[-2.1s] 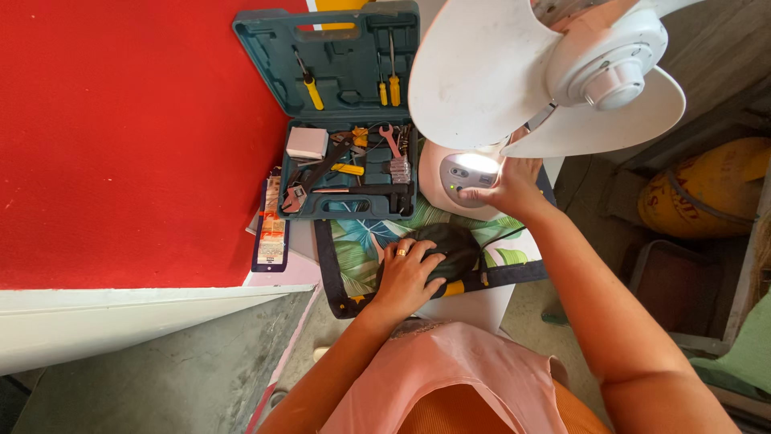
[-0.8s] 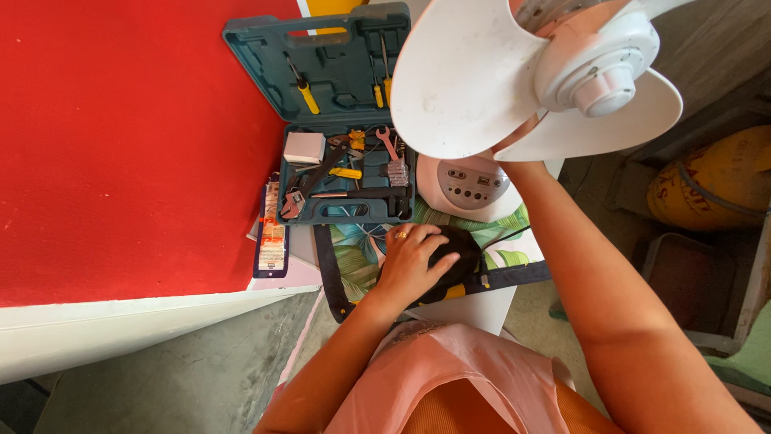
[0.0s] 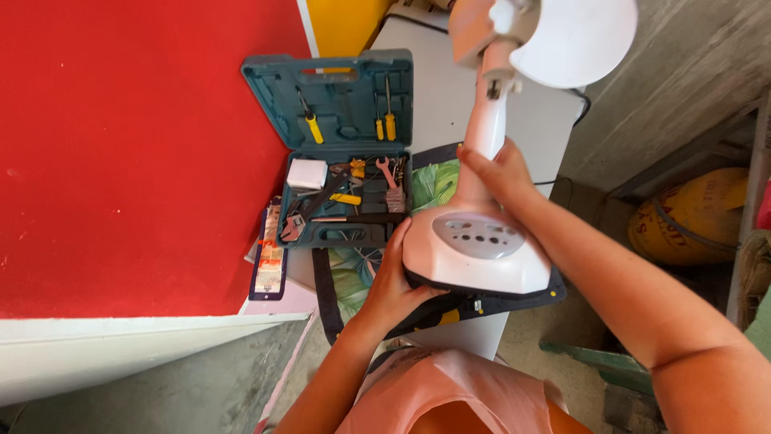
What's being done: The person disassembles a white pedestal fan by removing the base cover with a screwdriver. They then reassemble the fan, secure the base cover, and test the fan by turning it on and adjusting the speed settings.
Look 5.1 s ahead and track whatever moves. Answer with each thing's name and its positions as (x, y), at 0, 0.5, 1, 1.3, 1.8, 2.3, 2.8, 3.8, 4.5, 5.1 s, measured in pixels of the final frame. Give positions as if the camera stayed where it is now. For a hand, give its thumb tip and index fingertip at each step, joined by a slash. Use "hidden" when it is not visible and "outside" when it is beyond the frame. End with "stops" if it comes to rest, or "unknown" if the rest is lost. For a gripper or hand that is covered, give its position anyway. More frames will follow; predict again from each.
white electric fan: (488, 133) (493, 130) (540, 105) (534, 114) (522, 110) (534, 113) (551, 118) (533, 131) stops
left hand: (449, 292)/(406, 219) (454, 298)/(423, 222) (503, 214)/(481, 153) (550, 142)/(532, 92) (537, 101)/(525, 71) (482, 94)/(480, 85) (492, 53)/(485, 29) (455, 228)/(456, 206) (460, 237)/(470, 212) (463, 237)/(473, 211)
right hand: (460, 150)/(467, 146) (468, 158)/(475, 145) (487, 145)/(494, 125) (491, 141)/(494, 128) (560, 78)/(546, 87) (675, 42)/(620, 67) (621, 154)/(566, 146) (482, 239)/(476, 213) (492, 242)/(482, 214) (497, 242)/(490, 217)

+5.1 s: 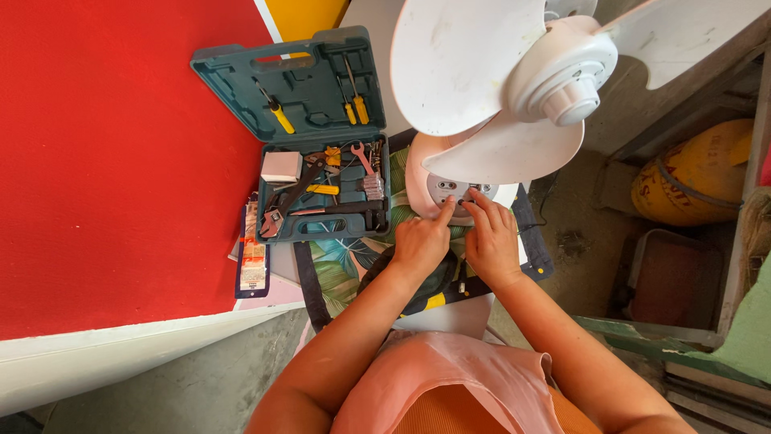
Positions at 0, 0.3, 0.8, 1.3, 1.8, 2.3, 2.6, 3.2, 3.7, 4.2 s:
white electric fan: (500, 115) (500, 115) (499, 103) (504, 98) (512, 87) stops
black-handled adjustable wrench: (292, 198) (292, 198) (292, 198) (292, 198) (292, 198) (284, 212) (304, 175) (260, 182) (298, 197) (275, 193)
left hand: (444, 225)/(453, 198) (439, 232)/(448, 197) (417, 298)/(401, 269) (401, 314)/(391, 270) (306, 242)/(303, 237) (335, 195)/(328, 181) (326, 177)/(315, 162) (261, 162)/(254, 167) (267, 181)/(277, 186) (271, 203)/(266, 195)
right hand: (477, 228)/(467, 204) (493, 187)/(499, 161) (470, 122)/(479, 92) (471, 131)/(487, 97) (453, 252)/(448, 229) (429, 253)/(416, 244) (388, 245)/(374, 237) (399, 221)/(390, 216) (379, 118)/(384, 111) (362, 109)/(369, 103)

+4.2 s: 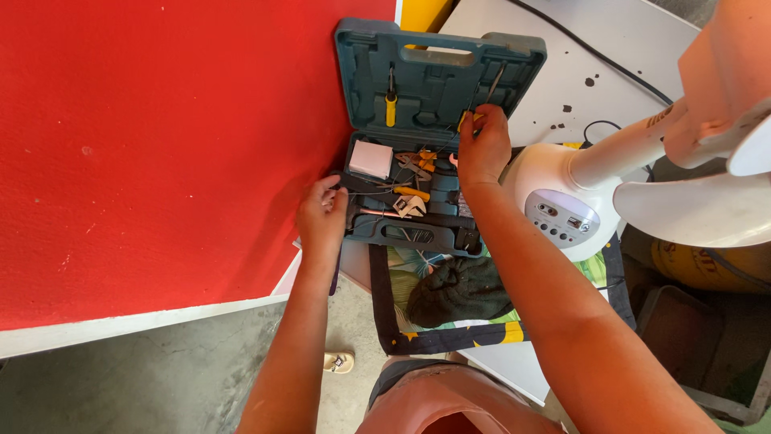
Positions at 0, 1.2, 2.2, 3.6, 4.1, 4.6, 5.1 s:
white electric fan: (651, 135) (651, 135) (651, 135) (651, 135) (618, 134) (613, 145) (588, 158)
large yellow-handled screwdriver: (400, 189) (400, 189) (400, 189) (468, 237) (453, 255) (460, 245) (494, 247)
left hand: (344, 190)/(337, 180) (425, 109)/(420, 107) (464, 134)/(459, 135) (454, 226)/(459, 230) (459, 247)/(463, 249) (460, 253)/(461, 232) (523, 282)/(502, 219)
right hand: (469, 116)/(478, 112) (495, 111)/(515, 85) (506, 100)/(512, 100) (496, 254)/(492, 244) (571, 166)/(600, 151) (596, 146)/(612, 127) (547, 170)/(541, 186)

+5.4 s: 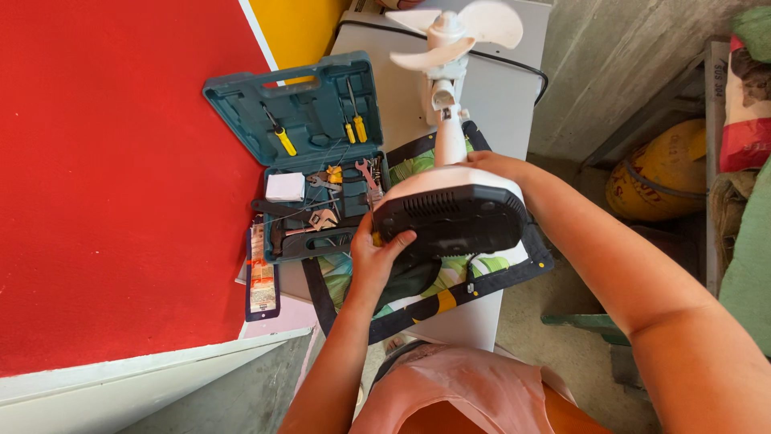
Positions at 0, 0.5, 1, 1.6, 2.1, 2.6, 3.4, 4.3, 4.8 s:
white electric fan: (451, 145) (464, 146) (473, 141) (479, 129) (505, 143) (480, 145) (457, 165) (492, 114) (495, 114)
large yellow-handled screwdriver: (375, 231) (394, 205) (401, 218) (388, 191) (387, 188) (381, 200) (368, 232) (413, 238) (391, 245)
left hand: (415, 233)/(393, 203) (437, 215)/(409, 178) (442, 224)/(402, 191) (436, 196)/(402, 152) (448, 188)/(407, 142) (414, 176)/(408, 168) (419, 268)/(401, 213) (415, 235)/(426, 203) (424, 250)/(404, 195)
right hand: (450, 165)/(447, 170) (488, 159)/(473, 169) (491, 158)/(484, 157) (468, 150)/(439, 147) (497, 110)/(471, 99) (497, 103)/(471, 95) (462, 175)/(442, 188) (464, 157)/(463, 138) (485, 120)/(480, 112)

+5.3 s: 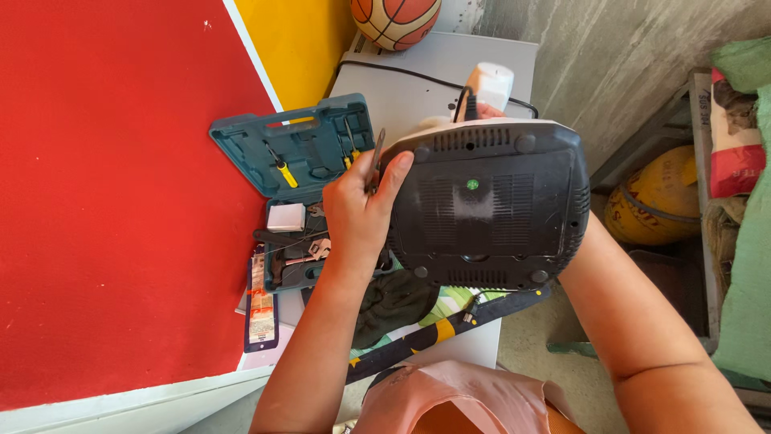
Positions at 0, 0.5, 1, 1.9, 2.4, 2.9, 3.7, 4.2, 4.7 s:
white electric fan: (482, 187) (488, 184) (483, 182) (467, 176) (447, 172) (443, 148) (451, 144) (447, 144) (444, 142)
large yellow-handled screwdriver: (372, 171) (374, 168) (391, 254) (432, 277) (423, 282) (416, 262) (405, 220) (441, 215) (463, 216)
left hand: (406, 159)/(392, 154) (386, 170)/(375, 156) (406, 225)/(394, 206) (422, 238)/(426, 251) (442, 248)/(434, 249) (432, 228)/(427, 220) (405, 238)/(400, 199) (440, 228)/(441, 203) (474, 219)/(461, 202)
right hand: (496, 128)/(480, 110) (502, 129)/(488, 121) (465, 131)/(451, 124) (456, 223)/(481, 165) (463, 209)/(470, 146) (497, 167)/(503, 132) (477, 187)/(468, 170) (468, 192)/(472, 176) (464, 195)/(474, 177)

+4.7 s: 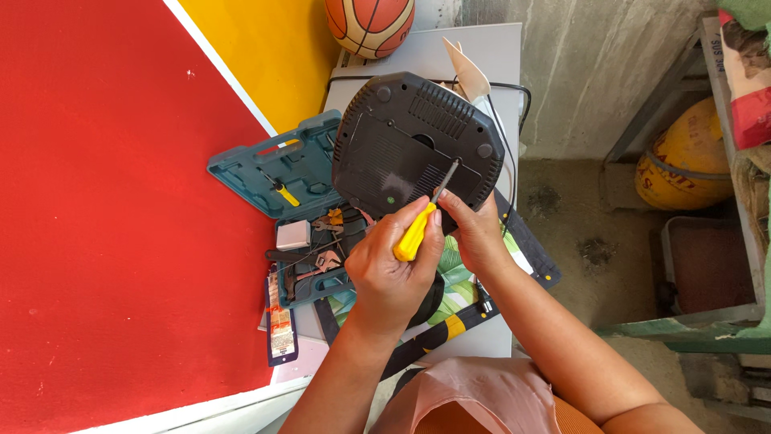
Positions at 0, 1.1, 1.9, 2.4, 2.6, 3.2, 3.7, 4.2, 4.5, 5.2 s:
white electric fan: (419, 145) (412, 149) (430, 158) (420, 173) (422, 167) (417, 166) (413, 162) (402, 162) stops
large yellow-handled screwdriver: (425, 216) (431, 219) (347, 248) hidden hidden hidden hidden (326, 262) stops
small yellow-handled screwdriver: (327, 177) (327, 177) (327, 177) (327, 177) (327, 177) (329, 174) (264, 194) (245, 201) (299, 199) (336, 198)
left hand: (437, 217)/(421, 202) (442, 223)/(444, 201) (365, 261)/(357, 243) (353, 189)/(346, 193) (362, 184)/(356, 194) (350, 179)/(349, 188) (324, 218)/(307, 202) (409, 213)/(394, 198) (421, 216)/(408, 208) (428, 217)/(416, 204)
right hand: (445, 194)/(455, 175) (437, 202)/(451, 180) (453, 204)/(462, 172) (443, 216)/(449, 191) (444, 208)/(451, 188) (440, 206)/(448, 190) (438, 199)/(447, 187) (431, 207)/(444, 190) (438, 209)/(443, 197) (439, 214)/(444, 198)

